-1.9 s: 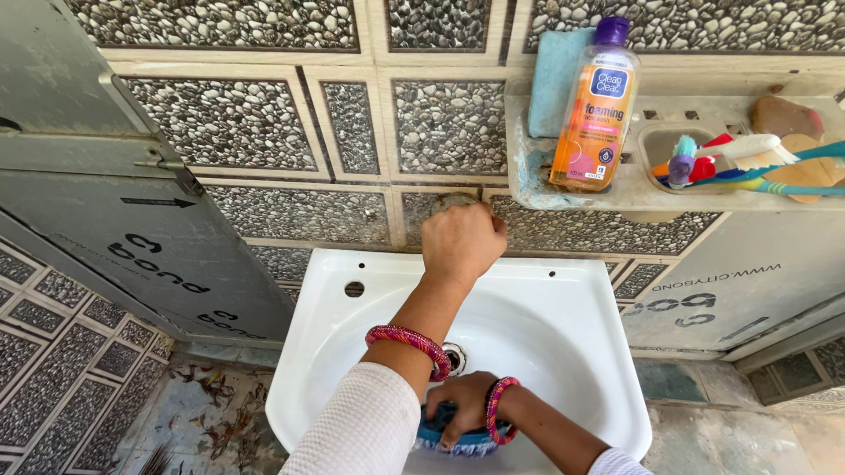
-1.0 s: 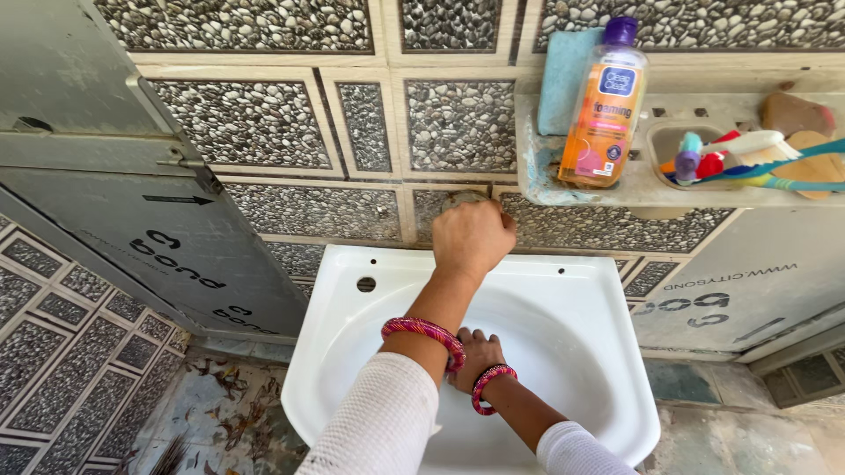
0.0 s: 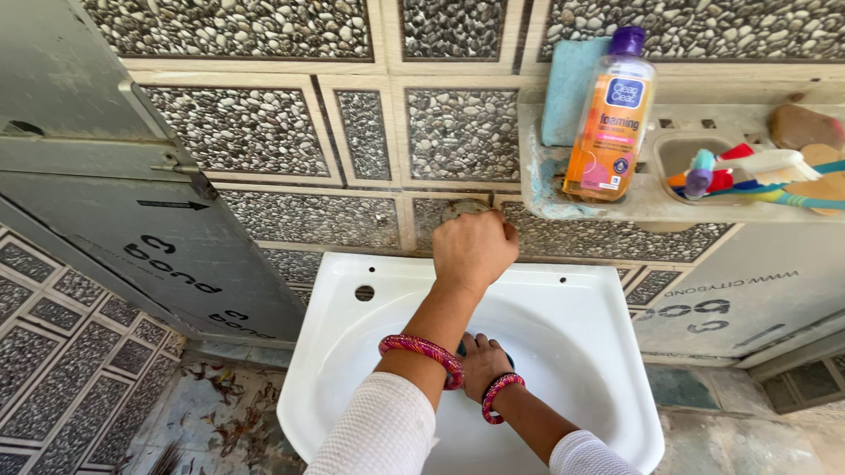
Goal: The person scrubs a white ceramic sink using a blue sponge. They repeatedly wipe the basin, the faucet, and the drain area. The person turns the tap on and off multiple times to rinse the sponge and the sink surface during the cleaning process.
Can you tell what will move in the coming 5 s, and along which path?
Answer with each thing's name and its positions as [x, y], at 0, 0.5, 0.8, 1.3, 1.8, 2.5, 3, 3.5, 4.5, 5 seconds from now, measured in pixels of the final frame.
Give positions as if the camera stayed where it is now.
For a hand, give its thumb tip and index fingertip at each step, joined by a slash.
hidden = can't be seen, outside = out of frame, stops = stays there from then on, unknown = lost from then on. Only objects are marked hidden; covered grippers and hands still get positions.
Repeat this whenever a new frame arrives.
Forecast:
blue scrub brush: [486, 356] [479, 441] [500, 440] [490, 400] [482, 366] [485, 372] [487, 376] [459, 439] [484, 367] [391, 418]
left hand: [507, 225]/[497, 239] [512, 229]/[498, 236] [512, 229]/[499, 237] [505, 228]/[495, 239] [510, 226]/[499, 234] [509, 224]/[498, 235] [511, 226]/[501, 235] [508, 226]/[498, 235] [528, 239]/[512, 234] [429, 256]/[429, 232]
right hand: [467, 379]/[455, 353] [468, 457]/[461, 427] [518, 454]/[480, 433] [394, 421]/[384, 387] [496, 391]/[469, 359] [416, 419]/[402, 383] [459, 387]/[456, 361] [472, 463]/[439, 429] [478, 398]/[478, 356] [369, 427]/[377, 394]

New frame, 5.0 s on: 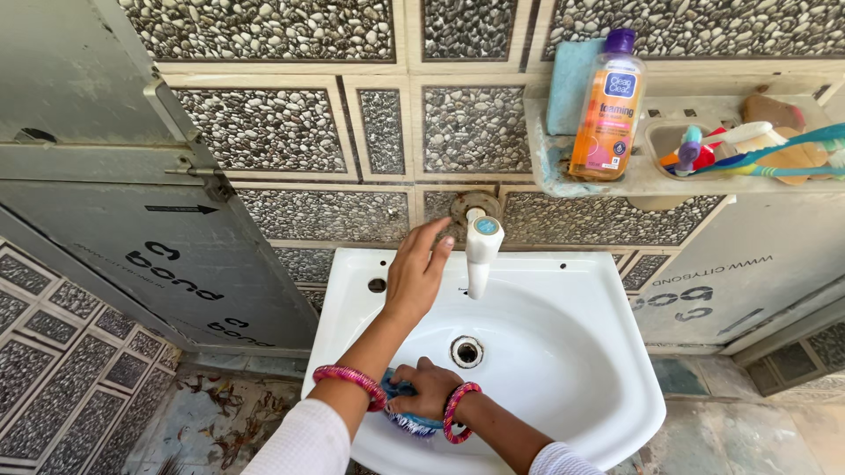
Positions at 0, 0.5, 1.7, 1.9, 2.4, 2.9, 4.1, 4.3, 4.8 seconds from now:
blue scrub brush: [411, 402] [418, 371] [418, 409] [477, 414] [499, 362] [386, 396] [416, 316] [468, 312] [372, 372]
left hand: [447, 242]/[445, 221] [416, 274]/[415, 251] [381, 344]/[392, 320] [382, 346]/[395, 321] [376, 351]/[387, 323] [361, 349]/[368, 322] [345, 348]/[351, 321] [337, 348]/[344, 323] [348, 342]/[355, 316]
right hand: [392, 411]/[395, 382] [407, 389]/[411, 353] [405, 418]/[405, 389] [461, 424]/[459, 394] [491, 386]/[492, 351] [381, 415]/[379, 380] [436, 293]/[443, 320] [486, 294]/[494, 327] [365, 347]/[395, 351]

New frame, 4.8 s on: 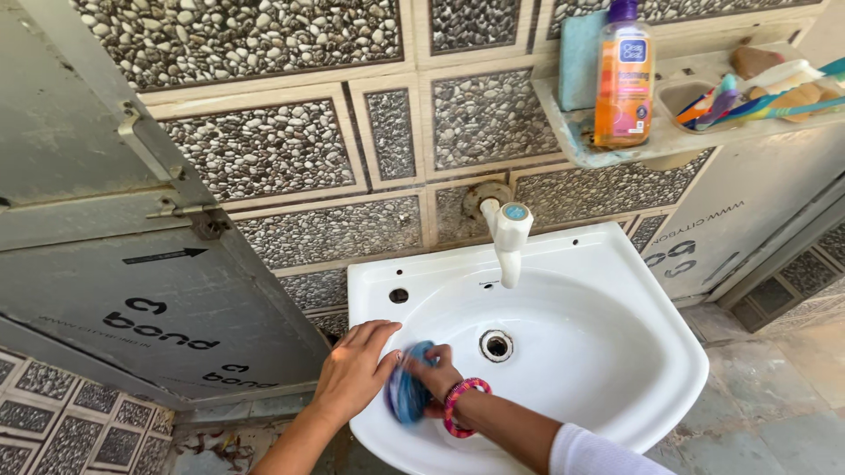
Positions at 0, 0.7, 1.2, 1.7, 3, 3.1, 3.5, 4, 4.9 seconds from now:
blue scrub brush: [413, 381] [467, 303] [455, 316] [444, 409] [569, 376] [568, 377] [428, 403] [512, 334] [479, 407]
left hand: [395, 353]/[396, 326] [392, 334]/[391, 311] [380, 337]/[379, 314] [398, 338]/[398, 317] [406, 349]/[410, 328] [404, 349]/[407, 326] [399, 354]/[402, 329] [395, 348]/[395, 324] [536, 204]/[530, 199]
right hand: [403, 357]/[430, 356] [487, 279]/[465, 298] [466, 290]/[485, 314] [420, 402]/[434, 377] [551, 388]/[548, 350] [549, 388]/[547, 349] [410, 405]/[417, 375] [517, 365]/[506, 328] [496, 431]/[469, 405]

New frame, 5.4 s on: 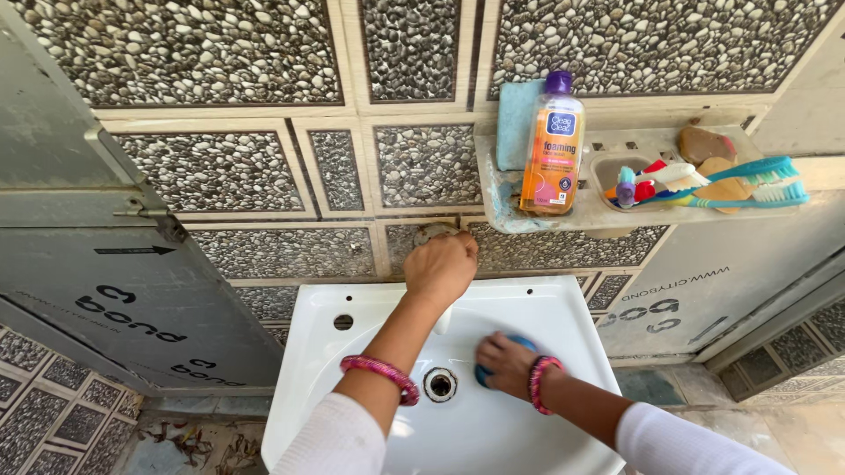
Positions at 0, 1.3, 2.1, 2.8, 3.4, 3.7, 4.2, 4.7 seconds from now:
blue scrub brush: [504, 359] [504, 378] [502, 405] [500, 432] [468, 386] [456, 367] [445, 444] [444, 443]
right hand: [514, 383]/[501, 377] [528, 398]/[511, 382] [437, 351]/[422, 348] [499, 457]/[488, 415] [405, 394]/[404, 380] [474, 393]/[452, 359] [443, 461]/[423, 427] [394, 415]/[393, 385]

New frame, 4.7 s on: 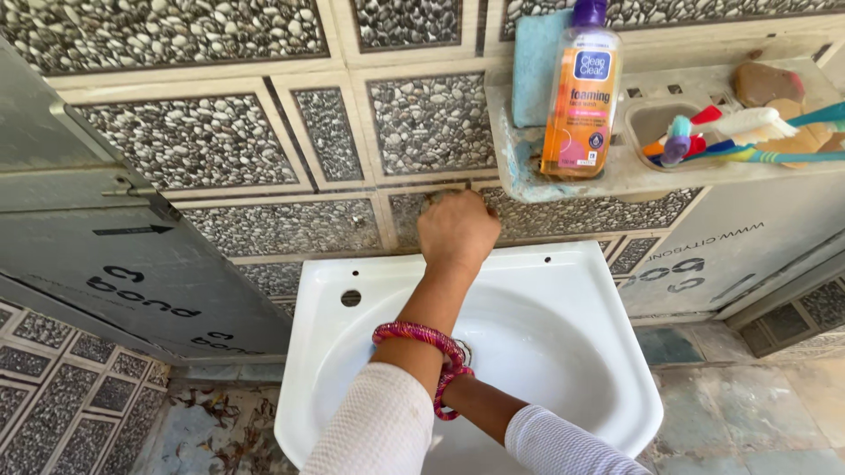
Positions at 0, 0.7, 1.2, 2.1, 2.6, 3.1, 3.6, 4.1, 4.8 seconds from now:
blue scrub brush: [461, 426] [459, 425] [535, 363] [479, 298] [557, 280] [476, 303] [528, 283] [508, 283] [583, 274]
left hand: [490, 211]/[474, 223] [488, 209]/[469, 221] [484, 213]/[465, 227] [487, 215]/[474, 229] [475, 249]/[472, 245] [481, 251]/[472, 245] [479, 251]/[473, 253] [480, 252]/[477, 245] [478, 248]/[475, 244]
right hand: [408, 395]/[406, 364] [458, 452]/[449, 412] [554, 399]/[535, 360] [469, 327]/[480, 285] [541, 306]/[560, 267] [466, 332]/[477, 293] [519, 317]/[538, 273] [492, 310]/[513, 267] [567, 308]/[584, 262]

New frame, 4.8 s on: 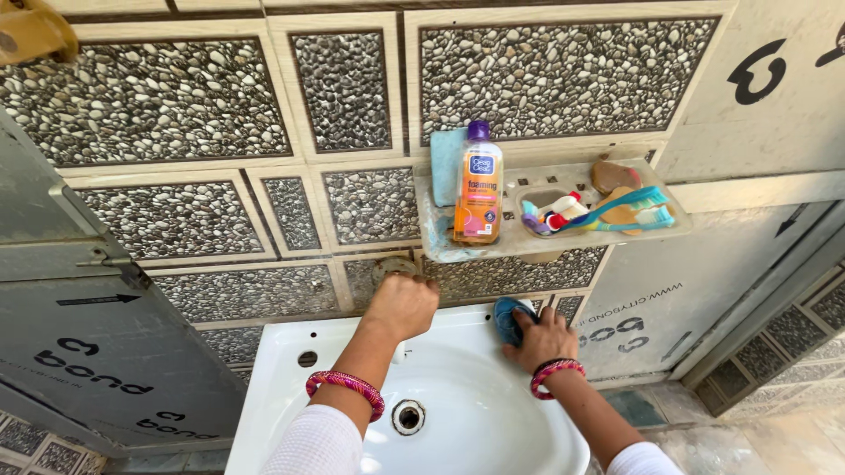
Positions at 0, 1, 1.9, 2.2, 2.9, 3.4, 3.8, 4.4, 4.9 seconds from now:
blue scrub brush: [516, 322] [454, 328] [521, 322] [498, 321] [345, 328] [350, 333] [343, 334] [302, 337] [282, 406]
left hand: [424, 299]/[422, 296] [436, 319]/[433, 300] [434, 331]/[434, 311] [417, 327]/[421, 300] [308, 360]/[324, 335] [261, 374]/[267, 351] [225, 352]/[231, 328] [219, 364]/[223, 339] [234, 370]/[234, 346]
right hand: [504, 352]/[517, 312] [442, 352]/[457, 318] [506, 342]/[527, 316] [476, 340]/[502, 313] [349, 352]/[363, 321] [340, 360]/[358, 322] [327, 360]/[351, 324] [288, 366]/[306, 326] [285, 442]/[280, 389]

